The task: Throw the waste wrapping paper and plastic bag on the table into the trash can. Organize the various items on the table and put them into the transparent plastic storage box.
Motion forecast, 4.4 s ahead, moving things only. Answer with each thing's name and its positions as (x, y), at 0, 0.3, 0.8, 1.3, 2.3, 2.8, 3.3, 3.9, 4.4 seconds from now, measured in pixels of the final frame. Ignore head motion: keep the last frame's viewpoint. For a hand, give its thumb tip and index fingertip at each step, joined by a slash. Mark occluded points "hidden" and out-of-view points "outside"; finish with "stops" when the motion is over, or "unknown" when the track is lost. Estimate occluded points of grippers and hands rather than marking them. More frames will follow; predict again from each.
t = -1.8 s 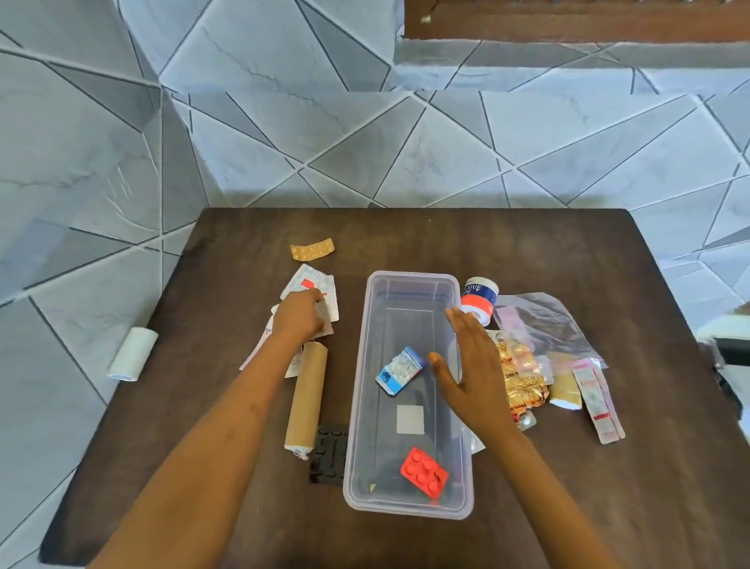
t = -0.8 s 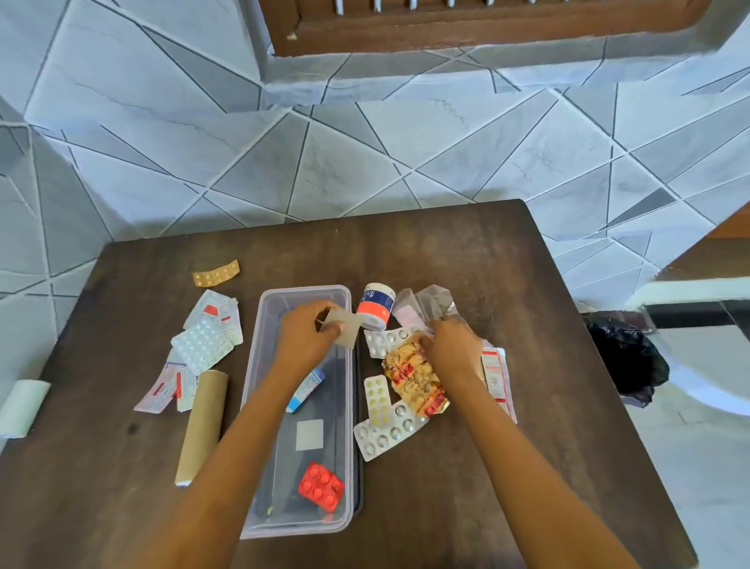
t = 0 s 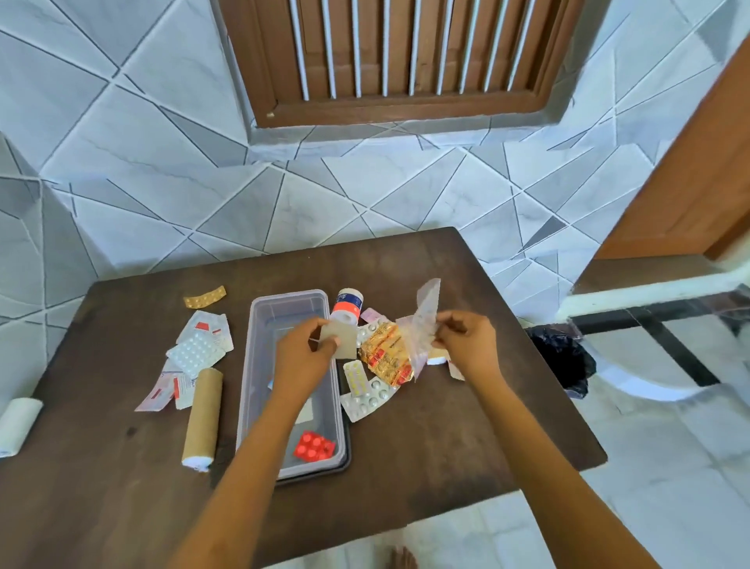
beige paper square: (340, 340) (418, 350) (620, 344) (625, 311) (529, 373) (528, 367) (528, 367) hidden hidden
clear plastic bag: (421, 325) (499, 346) (679, 358) (670, 326) (549, 362) (551, 364) (551, 364) hidden hidden
left hand: (332, 337)/(332, 328) (414, 347)/(409, 331) (628, 340)/(633, 334) (622, 310)/(624, 299) (534, 373)/(526, 368) (559, 344)/(547, 334) (651, 290)/(622, 278) (667, 327)/(635, 307) (577, 453)/(527, 433)
right hand: (445, 329)/(426, 322) (525, 350)/(509, 346) (693, 359)/(687, 355) (681, 326)/(676, 322) (554, 365)/(545, 362) (580, 336)/(575, 332) (674, 287)/(667, 271) (700, 307)/(673, 276) (602, 407)/(578, 353)

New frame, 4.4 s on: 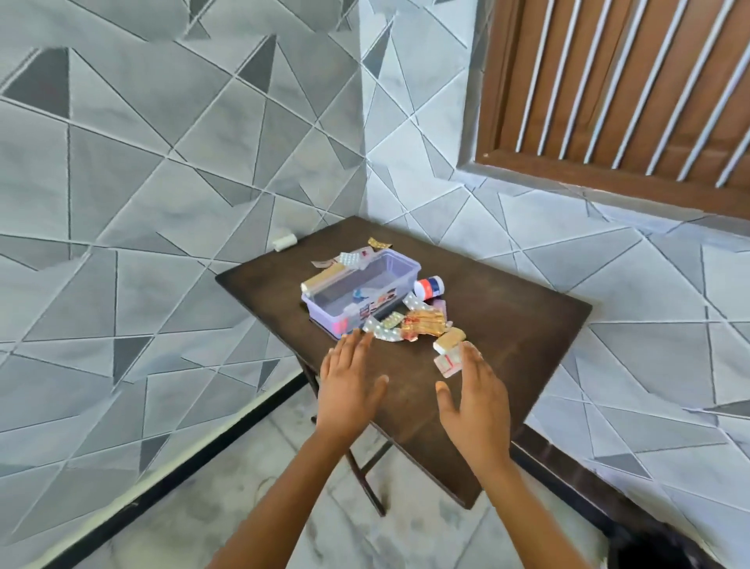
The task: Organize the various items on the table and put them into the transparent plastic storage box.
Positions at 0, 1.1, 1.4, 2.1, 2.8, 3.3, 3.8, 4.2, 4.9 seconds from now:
gold foil medicine strips: (423, 323) (423, 323) (423, 323) (418, 304) (347, 312) (337, 321) stops
small yellow pill blister: (393, 319) (393, 319) (393, 319) (393, 319) (393, 319) (393, 319) (385, 292) (378, 269) (350, 295)
silver blister with large round pills: (382, 332) (382, 332) (382, 332) (382, 332) (382, 332) (382, 332) (387, 330) (388, 295) (361, 304)
left hand: (387, 372)/(368, 326) (322, 266)/(326, 248) (327, 267)/(333, 258) (350, 273)/(358, 264) (340, 301)/(356, 300) (382, 289)/(388, 294) (392, 321)/(409, 316) (380, 254)/(390, 259) (354, 280)/(363, 282)
right hand: (438, 386)/(461, 349) (346, 280)/(369, 265) (369, 296)/(391, 292) (416, 309)/(428, 309) (341, 307)/(357, 303) (385, 330)/(409, 333) (395, 330)/(411, 338) (404, 294)/(401, 291) (361, 300)/(372, 294)

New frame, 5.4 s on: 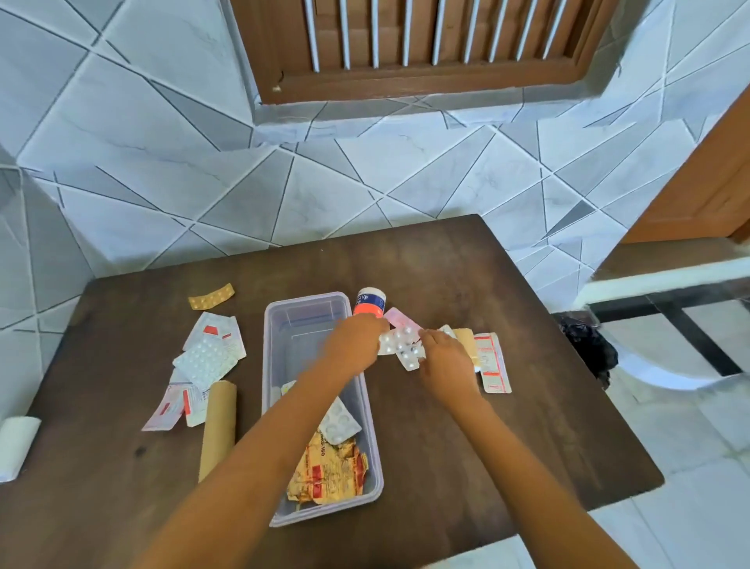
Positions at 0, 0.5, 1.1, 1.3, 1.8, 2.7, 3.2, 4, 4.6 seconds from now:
long silver pill blister: (396, 340) (404, 336) (407, 343) (410, 345) (325, 325) (294, 357) (305, 353) (323, 347) (323, 347)
long silver pill blister: (417, 353) (420, 347) (432, 348) (439, 347) (370, 325) (314, 329) stops
small pink medicine strip: (402, 320) (402, 320) (402, 320) (402, 320) (402, 320) (402, 320) (406, 321) (423, 337) (301, 367)
silver blister with red-lined back: (492, 363) (492, 363) (492, 363) (492, 363) (492, 363) (492, 363) (492, 363) (491, 356) (435, 369)
left hand: (372, 337)/(383, 324) (397, 333)/(387, 324) (396, 349)/(392, 322) (397, 343)/(396, 327) (312, 316)/(316, 312) (276, 339)/(288, 334) (351, 317)/(361, 312) (417, 331)/(410, 330) (291, 368)/(296, 349)
right hand: (423, 354)/(421, 327) (438, 343)/(435, 332) (455, 343)/(443, 337) (461, 345)/(448, 337) (385, 320)/(379, 307) (305, 366)/(311, 335) (412, 331)/(411, 313) (496, 346)/(498, 355) (336, 354)/(329, 326)

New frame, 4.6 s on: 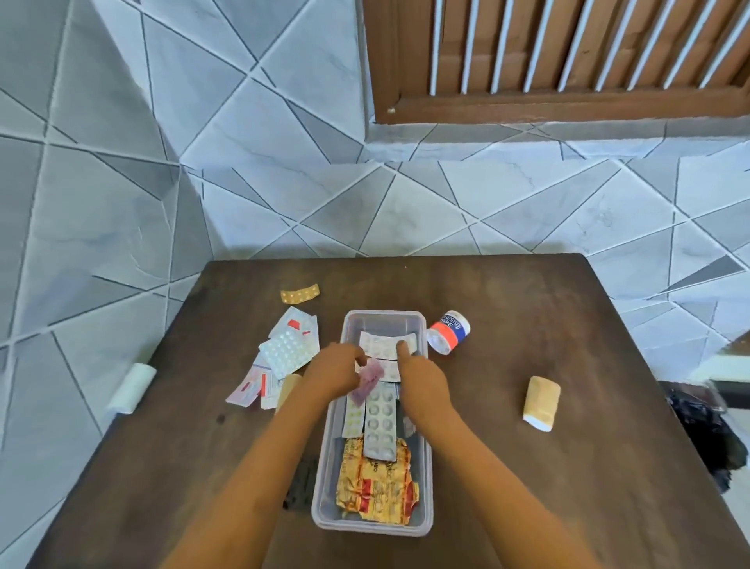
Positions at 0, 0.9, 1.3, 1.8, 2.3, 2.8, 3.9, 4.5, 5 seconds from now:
silver blister with red-lined back: (509, 417) (406, 414) (401, 406) stops
adhesive tape spool: (448, 332) (448, 332) (453, 332) (459, 327) (371, 341) (377, 336) hidden (367, 333) (362, 338)
short tan bandage roll: (540, 402) (540, 402) (535, 389) (527, 372) (395, 330) (398, 324) (388, 337) (390, 335) (398, 339)
long brown paper-wrapped roll: (287, 392) (287, 392) (287, 392) (287, 392) (287, 392) (287, 392) (287, 392) (287, 392) (282, 419)
left hand: (357, 379)/(365, 361) (384, 345)/(387, 333) (456, 330)/(455, 313) (468, 343)/(453, 309) (371, 360)/(370, 322) (376, 346)/(368, 311) (379, 339)/(371, 313) (363, 340)/(367, 327) (295, 421)/(274, 391)
right hand: (403, 376)/(400, 346) (399, 425)/(404, 402) (509, 390)/(533, 363) (529, 383)/(539, 371) (402, 330)/(402, 312) (397, 331)/(405, 313) (405, 340)/(398, 332) (388, 364)/(387, 332) (398, 397)/(412, 352)

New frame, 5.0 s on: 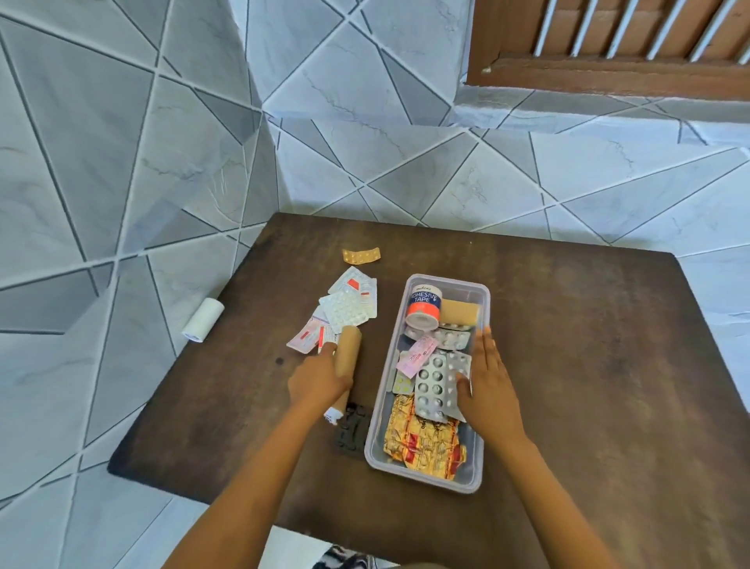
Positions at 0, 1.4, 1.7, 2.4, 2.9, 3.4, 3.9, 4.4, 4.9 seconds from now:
long brown paper-wrapped roll: (343, 370) (449, 417) stops
white gauze roll: (203, 319) (203, 319) (206, 310) (351, 333) (426, 434) (422, 424) (423, 444) (406, 454) (406, 454)
left hand: (352, 375)/(333, 343) (275, 342)/(263, 322) (222, 328)/(203, 306) (341, 345)/(347, 321) (406, 424)/(418, 406) (408, 436)/(417, 404) (410, 447)/(414, 421) (390, 394)/(395, 388) (354, 434)/(351, 403)
right hand: (457, 369)/(478, 327) (406, 371)/(428, 331) (343, 363)/(367, 327) (420, 391)/(442, 359) (475, 420)/(481, 378) (444, 422)/(469, 376) (457, 417)/(466, 373) (463, 411)/(492, 371) (458, 409)/(490, 371)

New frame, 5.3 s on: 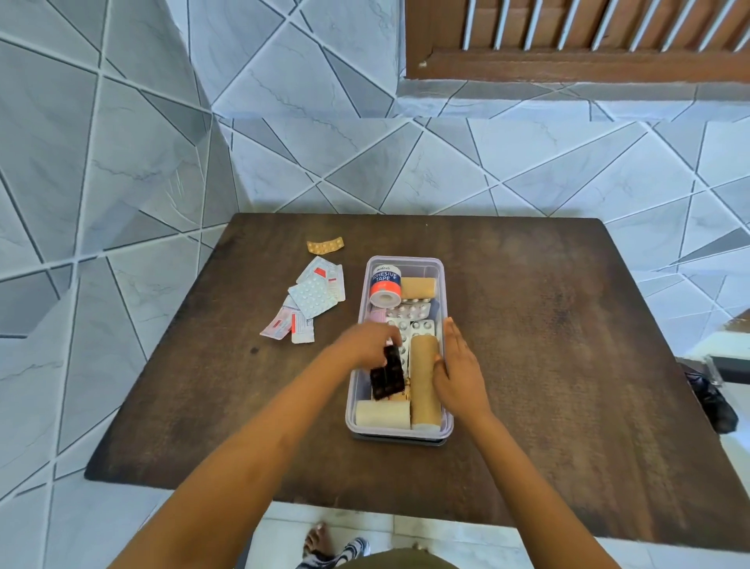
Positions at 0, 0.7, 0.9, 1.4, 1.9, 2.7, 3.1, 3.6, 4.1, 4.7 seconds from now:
black blister pack: (387, 372) (379, 388) stops
pink printed blister pack: (279, 323) (279, 323) (282, 316) (270, 298) (370, 310) (393, 341) (376, 343) stops
wide pale blister with many small pills: (313, 296) (307, 295) (308, 295) (307, 288) (411, 309) (410, 316) (418, 310) stops
small white blister with red stripe: (302, 327) (302, 327) (302, 327) (302, 327) (302, 327) (302, 327) (303, 332) (306, 335) (315, 310) (386, 376)
narrow white medicine strip: (337, 282) (337, 282) (337, 282) (337, 282) (337, 282) (337, 282) (337, 282) (333, 284) (384, 291) (386, 336)
left hand: (378, 357)/(398, 341) (279, 314)/(265, 302) (285, 332)/(269, 308) (262, 304)/(264, 305) (352, 317)/(357, 306) (369, 340)/(374, 330) (308, 319)/(306, 304) (305, 332)/(302, 307) (302, 295)/(305, 294) (365, 358)/(376, 353)
right hand: (438, 356)/(447, 318) (317, 296)/(316, 272) (302, 297)/(319, 272) (304, 280)/(318, 275) (415, 309)/(421, 292) (421, 320)/(421, 299) (348, 276)/(347, 261) (333, 287)/(343, 276) (390, 291)/(393, 298) (398, 352)/(387, 333)

